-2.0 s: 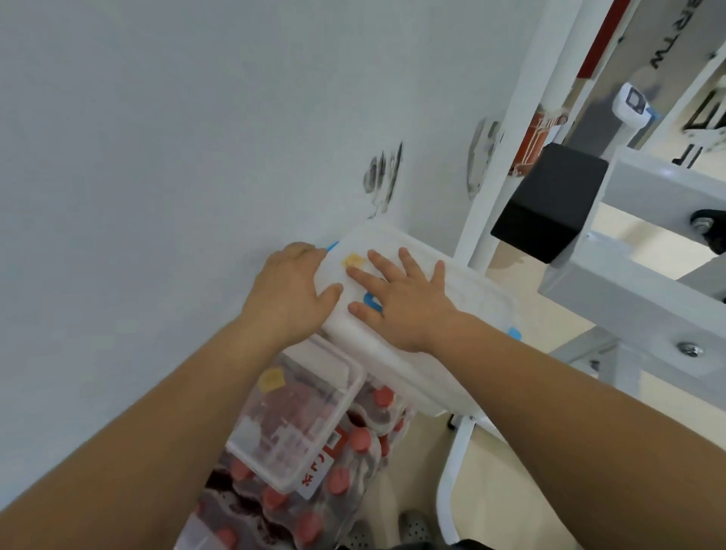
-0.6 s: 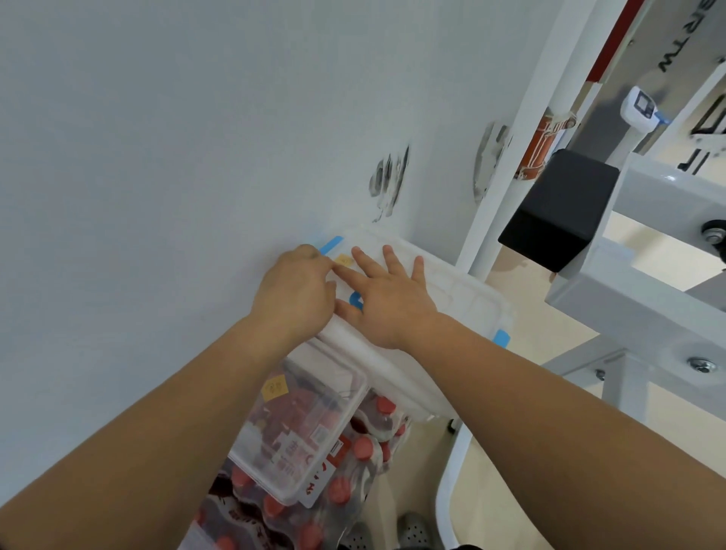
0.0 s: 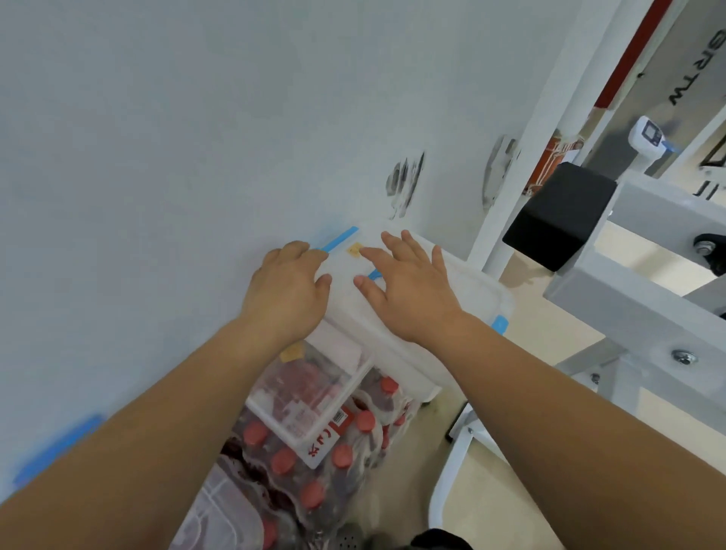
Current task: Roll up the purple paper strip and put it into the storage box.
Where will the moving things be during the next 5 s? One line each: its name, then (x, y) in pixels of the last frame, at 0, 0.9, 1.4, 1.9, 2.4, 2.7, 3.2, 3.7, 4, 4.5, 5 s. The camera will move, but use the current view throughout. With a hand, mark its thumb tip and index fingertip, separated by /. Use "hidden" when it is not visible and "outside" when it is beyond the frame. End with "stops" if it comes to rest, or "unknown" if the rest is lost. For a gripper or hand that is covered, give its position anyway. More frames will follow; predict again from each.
left hand: (323, 273)/(319, 250) outside outside outside outside outside unknown
right hand: (358, 272)/(362, 245) outside outside outside outside outside unknown

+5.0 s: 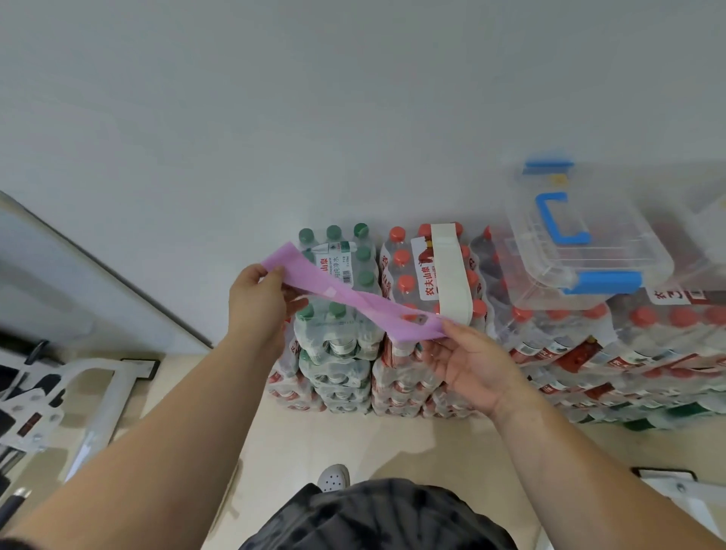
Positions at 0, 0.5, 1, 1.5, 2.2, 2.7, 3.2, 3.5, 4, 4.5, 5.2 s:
purple paper strip: (353, 298) (380, 300) (378, 292) (401, 320) (412, 350) (417, 348) (414, 350) (419, 354) (419, 360) (423, 362) (429, 383)
left hand: (275, 276)/(285, 274) (307, 266)/(315, 263) (325, 239)/(338, 237) (382, 265)/(396, 268) (398, 286)/(408, 288) (409, 286)/(412, 293) (402, 295)/(410, 284) (408, 302)/(411, 296) (409, 307)/(418, 305) (409, 313)/(412, 305) (400, 333)/(413, 330)
right hand: (436, 325)/(421, 323) (469, 330)/(450, 333) (447, 352)/(433, 366) (411, 275)/(404, 277) (414, 288)/(418, 289) (422, 280)/(420, 279) (418, 289)/(415, 279) (420, 295)/(415, 287) (415, 304)/(416, 295) (416, 304)/(415, 297) (419, 326)/(414, 320)

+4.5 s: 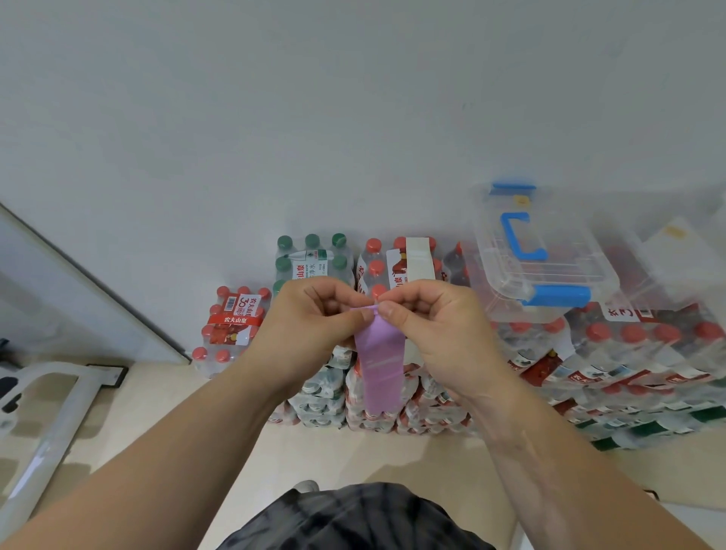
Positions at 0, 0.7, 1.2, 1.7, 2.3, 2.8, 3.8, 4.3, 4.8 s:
purple paper strip: (381, 359) (385, 379) (331, 355) (240, 293) (211, 275) (202, 242) (207, 238) (190, 235) (183, 233)
left hand: (371, 313)/(374, 306) (361, 332)/(372, 329) (314, 316)/(318, 315) (236, 266)/(235, 255) (210, 241)/(208, 232) (203, 210)/(200, 206) (199, 212)/(194, 201) (191, 209)/(185, 199) (178, 200)/(182, 194)
right hand: (378, 305)/(377, 298) (380, 326)/(374, 319) (325, 311)/(318, 300) (254, 263)/(241, 256) (225, 240)/(218, 232) (216, 213)/(211, 201) (213, 202)/(212, 197) (199, 200)/(205, 190) (192, 199)/(205, 192)

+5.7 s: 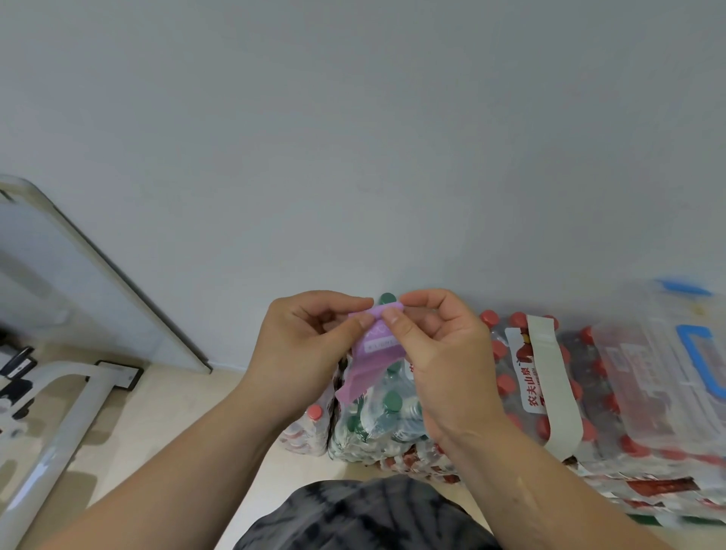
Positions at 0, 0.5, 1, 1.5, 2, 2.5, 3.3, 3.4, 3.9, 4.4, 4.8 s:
purple paper strip: (372, 350) (384, 360) (382, 359) (390, 341) (395, 348) (390, 340) (403, 339) (402, 333) (411, 341) (410, 337) (418, 334)
left hand: (367, 315)/(371, 302) (377, 317)/(378, 301) (377, 310)/(384, 305) (388, 300)/(397, 294) (393, 309)/(399, 299) (376, 290)/(380, 283) (399, 306)/(397, 299) (401, 307)/(399, 301) (404, 301)/(404, 293) (401, 299)/(403, 288) (406, 312)/(407, 293)
right hand: (385, 311)/(399, 302) (393, 317)/(403, 306) (388, 320)/(403, 288) (401, 307)/(410, 279) (413, 300)/(418, 283) (396, 321)/(392, 327) (409, 298)/(409, 287) (407, 298)/(410, 288) (419, 291)/(422, 281) (429, 293)/(434, 278) (428, 297)/(435, 292)

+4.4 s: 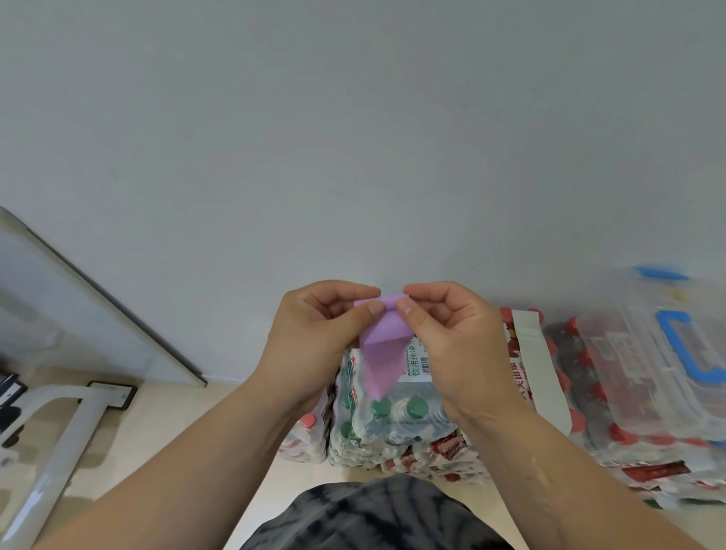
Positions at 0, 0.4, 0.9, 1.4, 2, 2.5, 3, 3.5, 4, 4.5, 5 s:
purple paper strip: (385, 342) (392, 339) (393, 346) (383, 350) (382, 331) (387, 330) (393, 338) (401, 342) (400, 337) (410, 343) (410, 346)
left hand: (375, 304)/(376, 293) (381, 318)/(379, 298) (382, 319)/(381, 306) (382, 313)/(380, 304) (363, 298)/(368, 294) (368, 309)/(368, 299) (380, 324)/(380, 309) (394, 317)/(393, 306) (391, 316)/(397, 303) (395, 318)/(402, 302) (389, 314)/(393, 307)
right hand: (400, 297)/(404, 282) (401, 301)/(405, 296) (398, 301)/(410, 292) (404, 306)/(409, 299) (390, 318)/(380, 316) (384, 324)/(389, 333) (399, 307)/(406, 297) (413, 299)/(425, 292) (417, 301)/(422, 310) (415, 301)/(421, 315) (409, 305)/(420, 301)

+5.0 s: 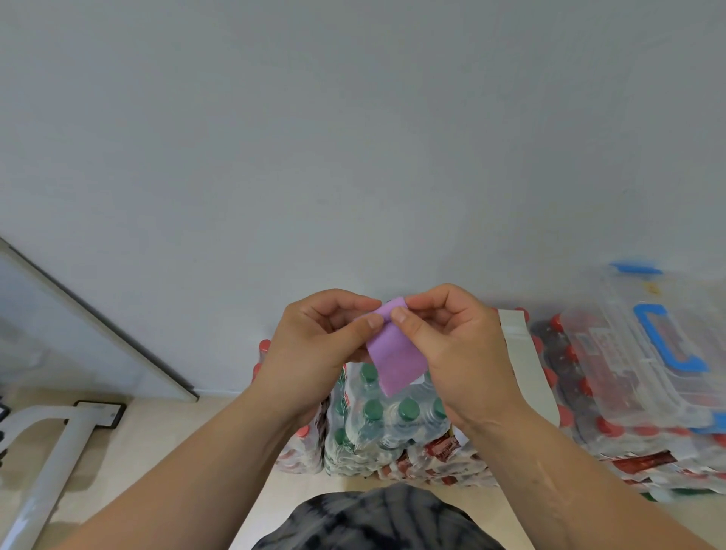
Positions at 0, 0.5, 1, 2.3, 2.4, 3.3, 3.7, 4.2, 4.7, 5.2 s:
purple paper strip: (396, 347) (399, 343) (399, 336) (401, 321) (403, 322) (406, 334) (442, 359) (538, 374) (673, 402) (653, 395)
left hand: (374, 317)/(378, 309) (388, 326)/(385, 311) (387, 324)/(386, 310) (381, 317)/(383, 298) (383, 321)/(386, 303) (398, 331)/(398, 318) (443, 358)/(450, 334) (542, 394)/(542, 355) (682, 419)/(696, 397) (659, 415)/(669, 399)
right hand: (393, 307)/(403, 303) (405, 299)/(405, 302) (403, 304)/(408, 301) (408, 297)/(418, 298) (409, 296)/(421, 305) (407, 322)/(406, 303) (430, 348)/(457, 328) (538, 377)/(554, 356) outside/(723, 380) (706, 430)/(724, 416)

